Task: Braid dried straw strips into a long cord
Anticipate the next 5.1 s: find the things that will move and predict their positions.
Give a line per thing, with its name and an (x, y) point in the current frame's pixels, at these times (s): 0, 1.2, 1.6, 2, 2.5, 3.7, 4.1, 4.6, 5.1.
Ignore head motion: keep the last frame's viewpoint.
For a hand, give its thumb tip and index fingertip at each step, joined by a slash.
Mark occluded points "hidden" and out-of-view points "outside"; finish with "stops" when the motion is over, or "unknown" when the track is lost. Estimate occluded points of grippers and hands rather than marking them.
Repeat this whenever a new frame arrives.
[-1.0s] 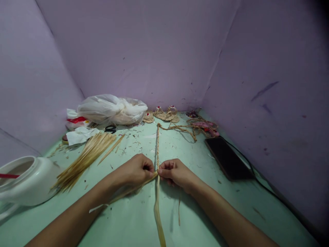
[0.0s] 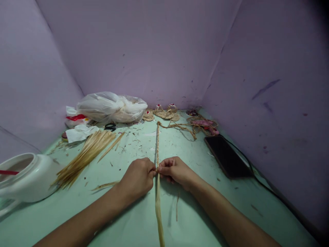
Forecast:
left hand: (154, 171)/(155, 177) (152, 173)/(152, 176) (159, 174)/(154, 174) (161, 176)/(158, 169) (157, 172)/(156, 175) (162, 173)/(159, 176) (162, 173)/(159, 176) (161, 173)/(159, 178) (156, 173)/(154, 180)
right hand: (157, 169)/(160, 173) (154, 170)/(159, 171) (158, 169)/(160, 171) (157, 170)/(160, 169) (157, 169)/(160, 171) (167, 162)/(168, 168) (160, 168)/(161, 171) (159, 169)/(164, 174) (158, 171)/(169, 174)

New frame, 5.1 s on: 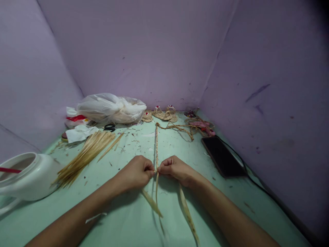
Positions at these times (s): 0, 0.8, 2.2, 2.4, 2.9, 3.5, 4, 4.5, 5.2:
left hand: (154, 173)/(152, 180) (156, 173)/(155, 177) (155, 176)/(155, 179) (157, 174)/(156, 176) (157, 174)/(152, 179) (156, 192)/(157, 193) (156, 174)/(156, 179) (153, 180)/(151, 184) (155, 179)/(153, 183)
right hand: (156, 171)/(166, 174) (155, 172)/(159, 177) (157, 183)/(158, 191) (159, 172)/(163, 180) (157, 175)/(159, 176) (157, 177)/(157, 175) (156, 175)/(156, 175) (163, 177)/(161, 181) (159, 169)/(160, 169)

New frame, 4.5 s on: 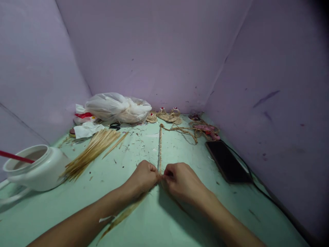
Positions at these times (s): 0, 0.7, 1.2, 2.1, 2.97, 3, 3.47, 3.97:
left hand: (156, 179)/(155, 183) (159, 178)/(157, 182) (158, 180)/(156, 184) (156, 173)/(158, 171) (158, 181)/(154, 183) (158, 182)/(155, 184) (160, 181)/(160, 184) (160, 180)/(159, 186)
right hand: (167, 177)/(165, 181) (164, 168)/(165, 168) (161, 176)/(165, 180) (156, 175)/(160, 179) (162, 191)/(162, 196) (162, 192)/(161, 197) (172, 161)/(173, 164) (170, 124)/(170, 127)

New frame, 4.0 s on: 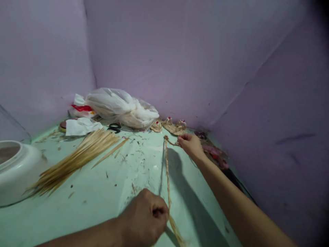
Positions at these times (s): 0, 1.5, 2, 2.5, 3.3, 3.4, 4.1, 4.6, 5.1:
braided straw cord: (167, 165) (175, 151) (187, 153) (168, 130) (188, 137) (188, 137) (185, 138) stops
right hand: (180, 137)/(179, 140) (169, 130)/(172, 129) (182, 121)/(184, 127) (180, 122)/(176, 126) (162, 127)/(162, 136) (163, 128)/(162, 135) (161, 135)/(164, 134) (155, 137)/(158, 142) (161, 140)/(162, 140)

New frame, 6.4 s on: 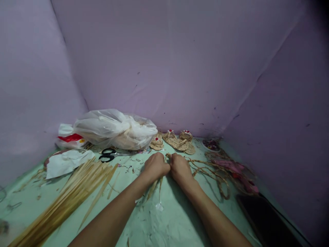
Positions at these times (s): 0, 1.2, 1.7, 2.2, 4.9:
braided straw cord: (196, 169) (206, 165) (207, 170) (211, 168) (202, 171)
left hand: (164, 165)/(163, 165) (164, 168)/(164, 168) (165, 172)/(165, 173) unknown
right hand: (172, 158)/(172, 160) (183, 168)/(183, 171) (184, 174)/(180, 173) (182, 162)/(178, 159) (172, 173)/(171, 175)

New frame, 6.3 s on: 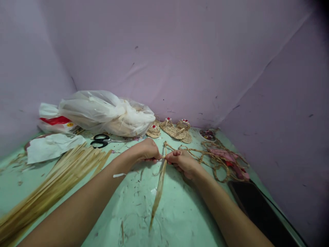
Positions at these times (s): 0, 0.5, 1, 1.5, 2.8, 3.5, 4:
braided straw cord: (195, 154) (195, 153) (193, 154) (194, 157) (203, 158) stops
single dried straw strip: (94, 176) (94, 176) (94, 176) (91, 180) (150, 168) (139, 210) (164, 215)
left hand: (161, 159)/(159, 161) (140, 137)/(139, 137) (100, 163)/(102, 165) (92, 162)/(94, 163) (161, 158)/(160, 161) (166, 161)/(162, 162) (168, 160)/(166, 161)

